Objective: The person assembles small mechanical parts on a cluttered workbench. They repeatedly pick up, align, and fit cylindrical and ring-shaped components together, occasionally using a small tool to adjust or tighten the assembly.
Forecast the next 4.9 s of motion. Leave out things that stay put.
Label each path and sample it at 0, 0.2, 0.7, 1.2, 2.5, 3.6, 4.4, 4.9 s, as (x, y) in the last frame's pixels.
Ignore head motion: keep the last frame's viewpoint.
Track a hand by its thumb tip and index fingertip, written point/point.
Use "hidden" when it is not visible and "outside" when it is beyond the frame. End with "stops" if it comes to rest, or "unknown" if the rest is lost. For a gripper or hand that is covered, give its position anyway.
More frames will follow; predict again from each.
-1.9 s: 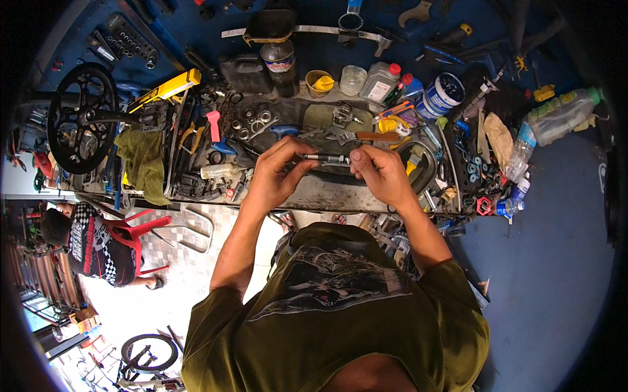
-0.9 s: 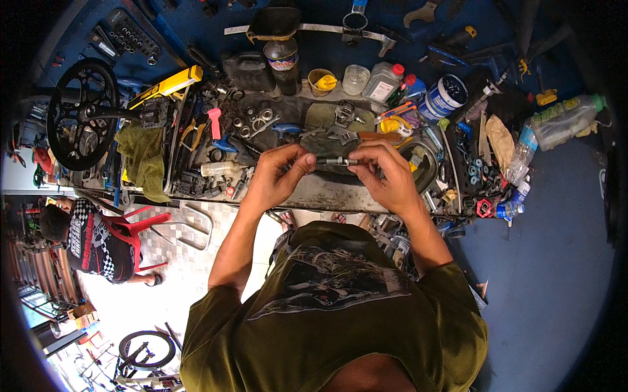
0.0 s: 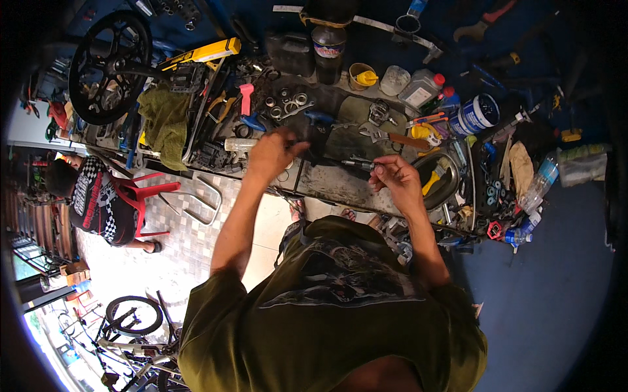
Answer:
metal pedal spindle: (361, 164) (366, 161) (363, 152) (360, 153) (392, 136) (431, 154) hidden hidden
black and silver clipless pedal body: hidden (282, 157) (285, 157) (284, 142) (314, 130) (333, 145) (331, 165) (335, 148)
left hand: (306, 148)/(290, 141) (285, 162)/(265, 155) (291, 169)/(273, 152) (291, 147)/(296, 132) (328, 140)/(323, 122) (317, 127)/(334, 124) (321, 152)/(327, 145) (327, 139)/(333, 128)
right hand: (378, 170)/(377, 163) (380, 167)/(380, 159) (377, 161)/(378, 153) (381, 164)/(384, 153) (414, 145)/(410, 136) (428, 163)/(431, 152) (479, 131)/(487, 110) (474, 129)/(481, 101)

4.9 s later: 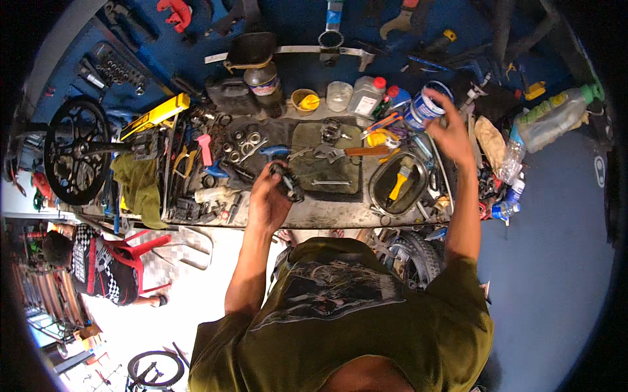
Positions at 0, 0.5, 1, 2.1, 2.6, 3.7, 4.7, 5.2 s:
metal pedal spindle: hidden (354, 206) (344, 212) (335, 210) (338, 180) (314, 178) (303, 189) (301, 189)
black and silver clipless pedal body: (286, 182) (277, 168) (265, 175) (272, 177) (270, 174) (272, 176) (273, 190) (272, 186)
left hand: (278, 175)/(282, 162) (282, 169)/(275, 151) (278, 177)/(262, 162) (266, 166)/(269, 147) (270, 164)/(268, 149) (283, 171)/(273, 154) (268, 229)/(268, 214) (268, 198)/(268, 168)
right hand: (426, 123)/(427, 92) (332, 217)/(314, 166) (319, 224)/(304, 173) (345, 202)/(303, 174) (340, 195)/(338, 170) (327, 186)/(322, 169) (320, 197)/(317, 183) (325, 194)/(318, 185)

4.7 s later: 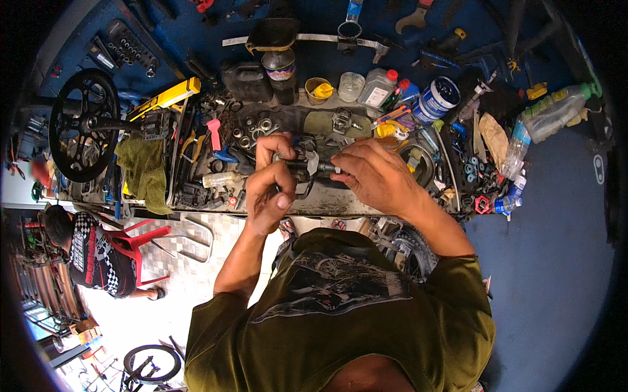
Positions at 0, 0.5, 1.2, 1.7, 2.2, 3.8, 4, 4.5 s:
metal pedal spindle: (325, 168) (323, 167) (323, 172) (317, 197) (315, 181) (304, 178) (301, 180) (302, 187)
black and silver clipless pedal body: (297, 167) (295, 164) (300, 168) (300, 195) (293, 179) (287, 170) (286, 172) (284, 177)
adjustable wrench with orange-brown handle: (361, 142) (361, 142) (361, 142) (361, 142) (361, 142) (354, 159) (351, 161) (346, 169)
left hand: (292, 204)/(289, 192) (295, 172)/(293, 144) (314, 171)/(302, 138) (309, 187)/(309, 174) (300, 172)/(293, 158) (301, 145)/(307, 144) (300, 146)/(305, 145) (300, 150)/(306, 152)
right hand: (340, 177)/(340, 161) (346, 174)/(342, 163) (335, 181)/(336, 167) (323, 210)/(333, 198) (327, 185)/(325, 179) (346, 175)/(336, 153) (343, 176)/(331, 158) (340, 180)/(330, 169)

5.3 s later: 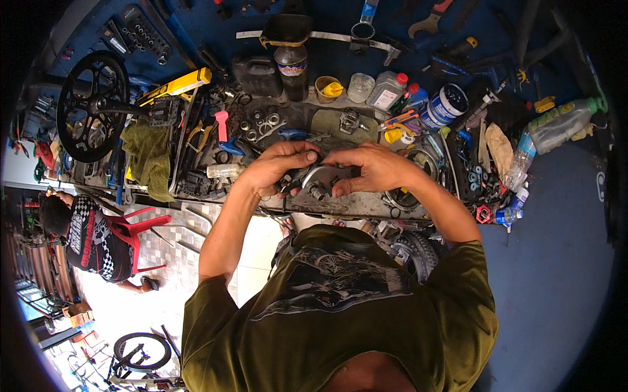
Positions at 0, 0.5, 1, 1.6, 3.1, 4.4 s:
metal pedal spindle: (314, 190) (317, 193) (319, 194) (323, 169) hidden (330, 169)
black and silver clipless pedal body: (293, 178) (295, 180) (298, 181) (301, 165) (309, 182) (308, 178)
adjustable wrench with orange-brown handle: (347, 173) (349, 175) (348, 177) (338, 177) (344, 191) (345, 186)
left hand: (314, 152)/(319, 154) (316, 154)/(321, 157) (319, 157)/(323, 159) (307, 141)/(306, 138) (308, 199)/(307, 158) (309, 189)/(315, 165)
right hand: (336, 191)/(329, 169) (337, 197)/(326, 171) (337, 199)/(327, 169) (335, 172)/(325, 160) (340, 161)/(337, 174) (347, 154)/(334, 158)

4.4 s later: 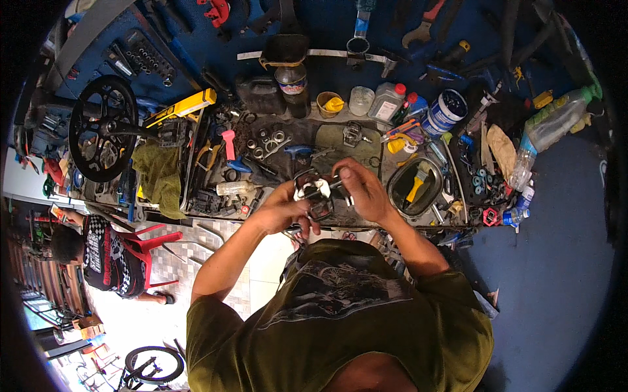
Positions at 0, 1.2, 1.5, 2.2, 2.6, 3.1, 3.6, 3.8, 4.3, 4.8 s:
metal pedal spindle: (334, 183) (333, 181) (332, 179) (332, 198) (333, 193) (334, 186) (335, 180) stops
left hand: (315, 204)/(319, 180) (320, 202)/(318, 181) (310, 209)/(310, 169) (310, 216)/(323, 192) (317, 205)/(316, 174) (321, 204)/(320, 186) (301, 203)/(309, 166) (318, 205)/(315, 173) (308, 200)/(311, 177) (301, 204)/(308, 171)
right hand: (349, 168)/(337, 172) (346, 171)/(333, 168) (345, 172)/(334, 170) (349, 189)/(336, 174) (345, 172)/(331, 181) (348, 167)/(333, 170) (351, 168)/(334, 165) (347, 171)/(330, 167) (345, 171)/(330, 167) (342, 164)/(328, 170)

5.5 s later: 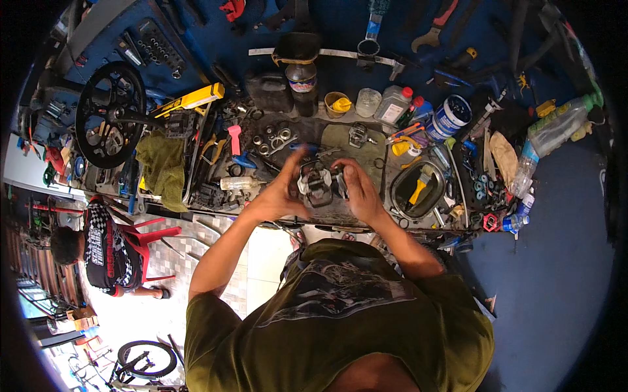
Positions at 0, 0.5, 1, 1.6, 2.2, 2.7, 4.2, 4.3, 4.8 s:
adjustable wrench with orange-brown handle: (345, 192) (348, 212) (345, 211) (347, 208) (345, 207) (342, 195) (340, 187) (341, 192) (344, 196)
left hand: (311, 194)/(311, 162) (308, 193)/(313, 167) (302, 195)/(313, 177) (301, 194)/(314, 173) (301, 187)/(310, 172) (310, 193)/(315, 171) (309, 198)/(306, 162) (306, 204)/(312, 170) (322, 203)/(322, 187)
right hand: (344, 170)/(333, 167) (346, 170)/(333, 189) (342, 169)/(334, 192) (350, 165)/(336, 181) (340, 163)/(325, 174) (346, 168)/(331, 166) (340, 161)/(327, 164) (344, 170)/(330, 158) (351, 176)/(330, 166)

